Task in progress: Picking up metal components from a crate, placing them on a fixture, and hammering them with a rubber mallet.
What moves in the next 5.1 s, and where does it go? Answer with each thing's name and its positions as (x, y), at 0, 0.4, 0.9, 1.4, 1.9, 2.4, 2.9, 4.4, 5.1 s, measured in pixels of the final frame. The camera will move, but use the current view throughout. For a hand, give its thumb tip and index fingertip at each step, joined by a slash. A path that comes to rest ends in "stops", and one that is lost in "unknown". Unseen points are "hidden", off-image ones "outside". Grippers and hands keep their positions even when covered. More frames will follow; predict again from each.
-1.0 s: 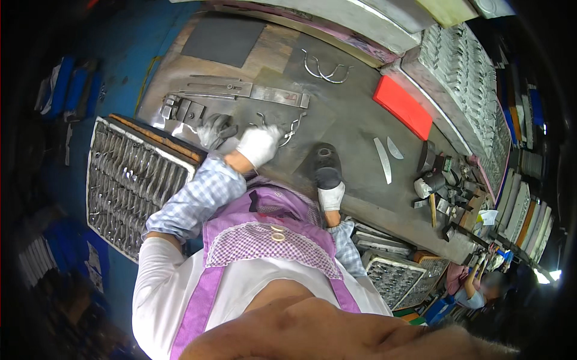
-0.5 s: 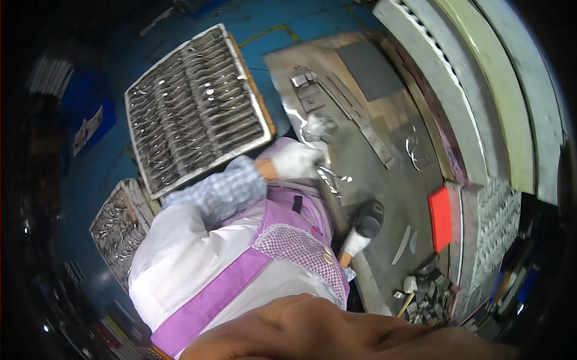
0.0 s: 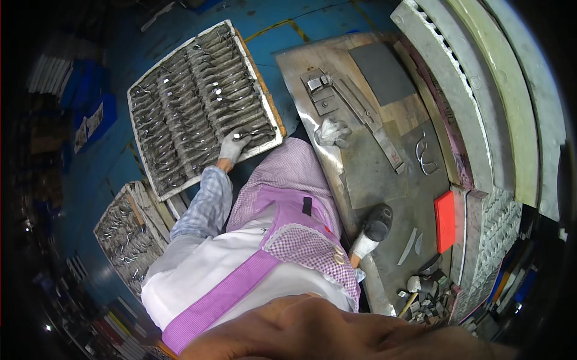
black rubber mallet with wooden handle: (379, 222) (377, 222) (374, 221) (373, 220) (371, 213) (397, 225) stops
soiled white work glove: hidden hidden hidden hidden hidden hidden (339, 162) (375, 159) (387, 152)
left hand: (250, 136)/(249, 130) (236, 134)/(234, 129) (235, 133)/(229, 130) (233, 138)/(232, 132) (292, 128)/(292, 123) (390, 191)/(393, 202) (355, 145)/(369, 158) (325, 170)/(334, 165) (370, 128)/(372, 126)
right hand: (369, 227)/(373, 226) (366, 227)/(370, 225) (366, 225)/(368, 224) (364, 223)/(367, 221) (367, 223)/(371, 222) (395, 214)/(397, 211) (379, 161)/(378, 159) (396, 156)/(399, 153) (371, 173)/(376, 156)

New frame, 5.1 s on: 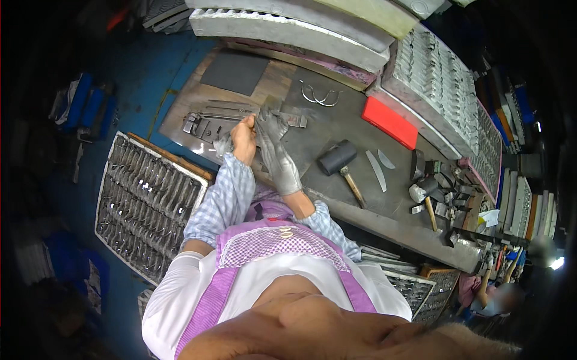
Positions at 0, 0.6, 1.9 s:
left hand: (254, 118)/(256, 115) (266, 132)/(269, 132) (277, 129)/(279, 126)
right hand: (280, 147)/(269, 132) (285, 156)/(277, 139) (297, 175)/(287, 161)

